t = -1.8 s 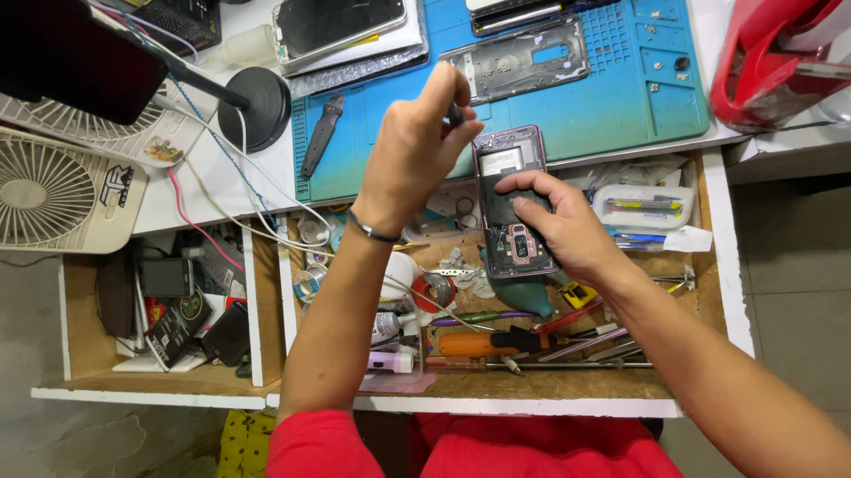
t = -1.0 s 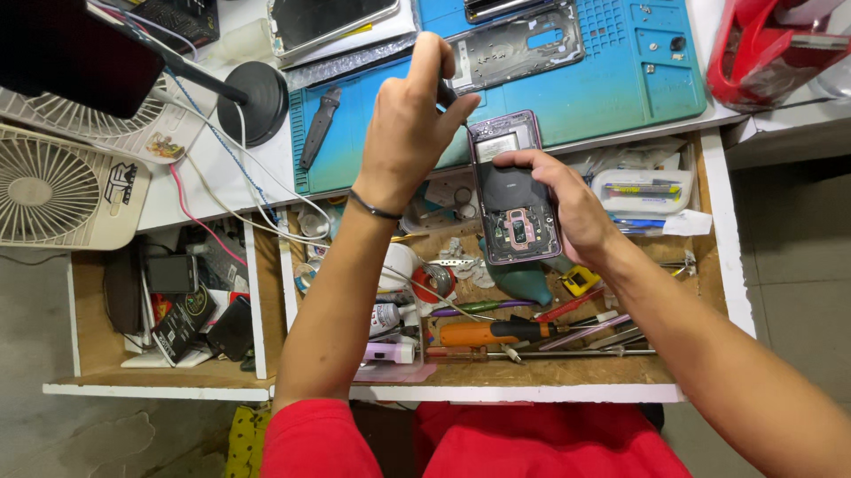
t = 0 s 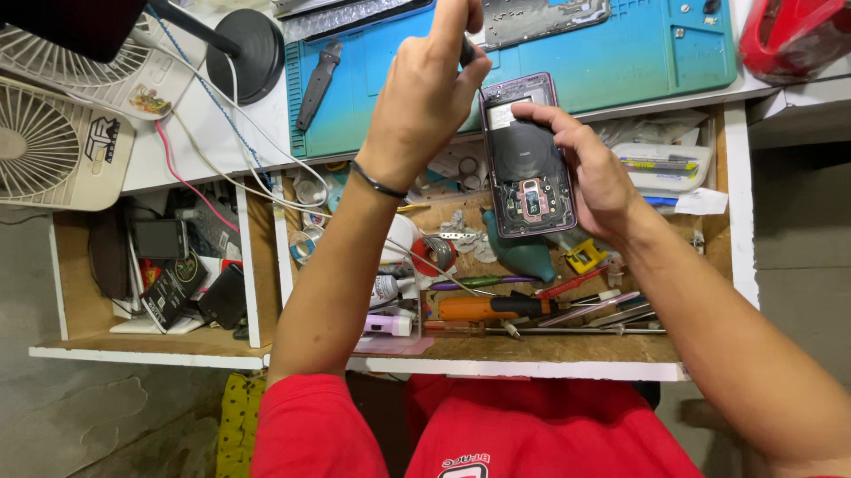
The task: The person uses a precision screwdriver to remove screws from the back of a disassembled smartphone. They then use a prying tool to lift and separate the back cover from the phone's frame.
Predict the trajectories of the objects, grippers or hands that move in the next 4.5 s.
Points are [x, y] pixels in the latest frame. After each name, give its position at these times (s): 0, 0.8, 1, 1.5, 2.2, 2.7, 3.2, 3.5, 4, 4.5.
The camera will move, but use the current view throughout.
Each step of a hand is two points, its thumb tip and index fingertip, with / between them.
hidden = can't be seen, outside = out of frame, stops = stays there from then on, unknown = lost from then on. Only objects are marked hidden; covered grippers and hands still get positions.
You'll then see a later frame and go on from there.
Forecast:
dark metal precision screwdriver: [467, 53] [457, 60] [453, 57] [450, 66] [476, 91] [483, 103] [464, 82] [460, 4] outside [367, 47]
left hand: [477, 70]/[470, 37] [475, 73]/[462, 34] [477, 67]/[459, 36] [467, 73]/[456, 40] [478, 104]/[475, 92] [470, 100]/[475, 99] [464, 92]/[474, 74] [462, 14]/[459, 6] [461, 8]/outside [357, 77]/[364, 29]
right hand: [552, 134]/[510, 112] [550, 134]/[512, 112] [549, 137]/[512, 110] [536, 155]/[512, 114] [537, 159]/[513, 117] [537, 158]/[512, 116] [537, 158]/[512, 115] [538, 153]/[515, 111] [539, 154]/[514, 113] [536, 155]/[513, 137]

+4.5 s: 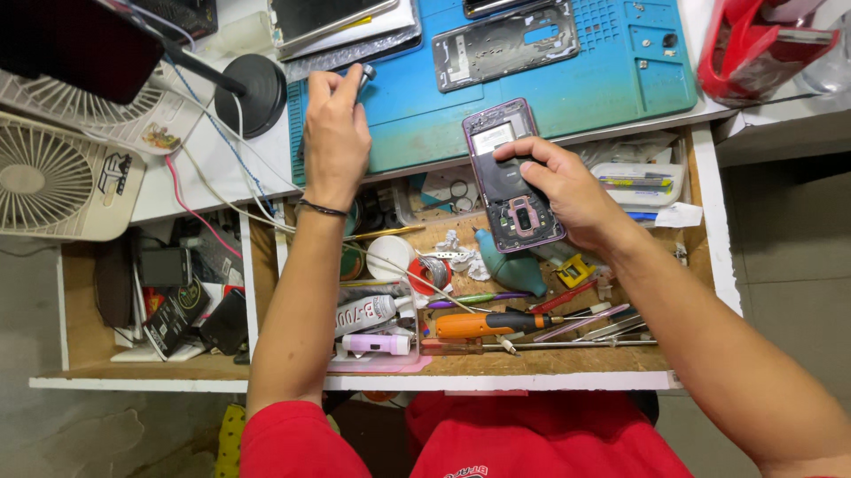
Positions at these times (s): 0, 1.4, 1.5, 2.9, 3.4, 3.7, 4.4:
opened purple smartphone: [513, 175] [492, 177] [492, 178] [488, 176] [487, 171] [493, 170] [497, 184]
dark metal precision screwdriver: [363, 80] [375, 142] [375, 142] [375, 142] [360, 106] [452, 122] [482, 118]
left hand: [354, 106]/[360, 64] [495, 216]/[486, 180] [494, 213]/[486, 183] [362, 122]/[362, 100] [380, 67]/[374, 60] [455, 83]/[446, 48] [497, 87]/[508, 51]
right hand: [521, 172]/[499, 157] [483, 182]/[459, 180] [487, 187]/[467, 185] [485, 175]/[467, 176] [484, 172]/[464, 172] [488, 164]/[475, 164] [490, 176]/[480, 173]

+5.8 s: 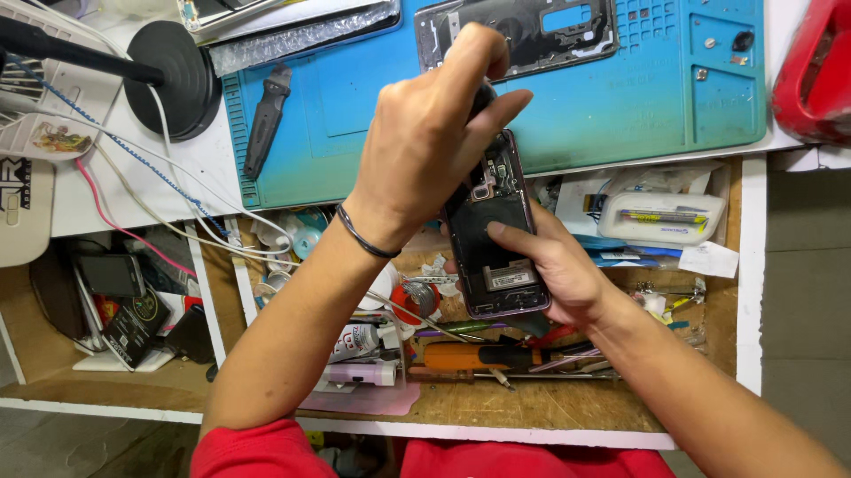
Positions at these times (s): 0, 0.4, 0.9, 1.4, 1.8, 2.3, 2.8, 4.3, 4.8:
dark metal precision screwdriver: [481, 98] [444, 139] [286, 166] [303, 168] [306, 167] [310, 165] [310, 165] [299, 159] [402, 219]
left hand: [516, 98]/[485, 76] [479, 144]/[447, 101] [295, 162]/[213, 157] [310, 166]/[268, 175] [312, 169]/[269, 178] [314, 169]/[272, 179] [317, 169]/[275, 178] [306, 167]/[230, 145] [400, 225]/[369, 230]
right hand: [488, 228]/[464, 205] [486, 228]/[470, 203] [487, 231]/[461, 214] [484, 233]/[459, 217] [485, 236]/[461, 223] [490, 241]/[466, 225] [490, 236]/[463, 220] [486, 237]/[471, 214] [490, 237]/[483, 212]

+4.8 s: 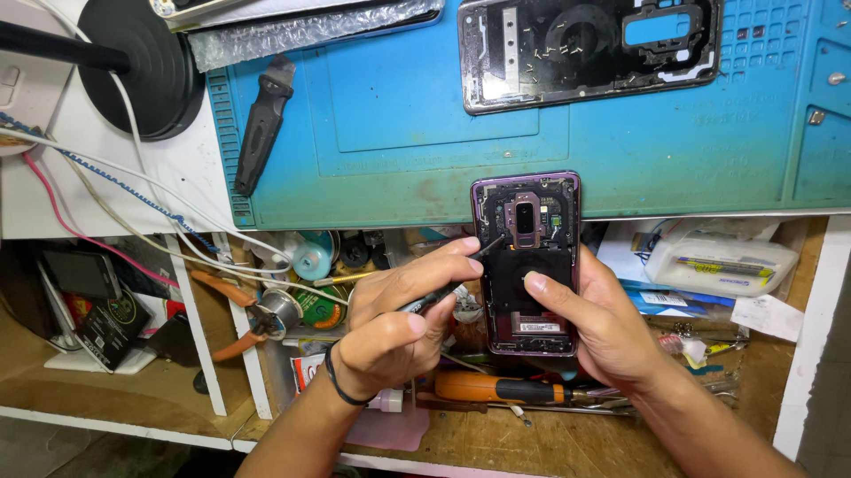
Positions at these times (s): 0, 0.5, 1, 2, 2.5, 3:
dark metal precision screwdriver: [448, 288] [455, 277] [342, 212] [417, 266] [414, 205] [415, 210]
left hand: [446, 295]/[412, 310] [457, 283]/[428, 303] [345, 229]/[322, 240] [402, 236]/[437, 224] [423, 206]/[447, 158] [398, 199]/[417, 157]

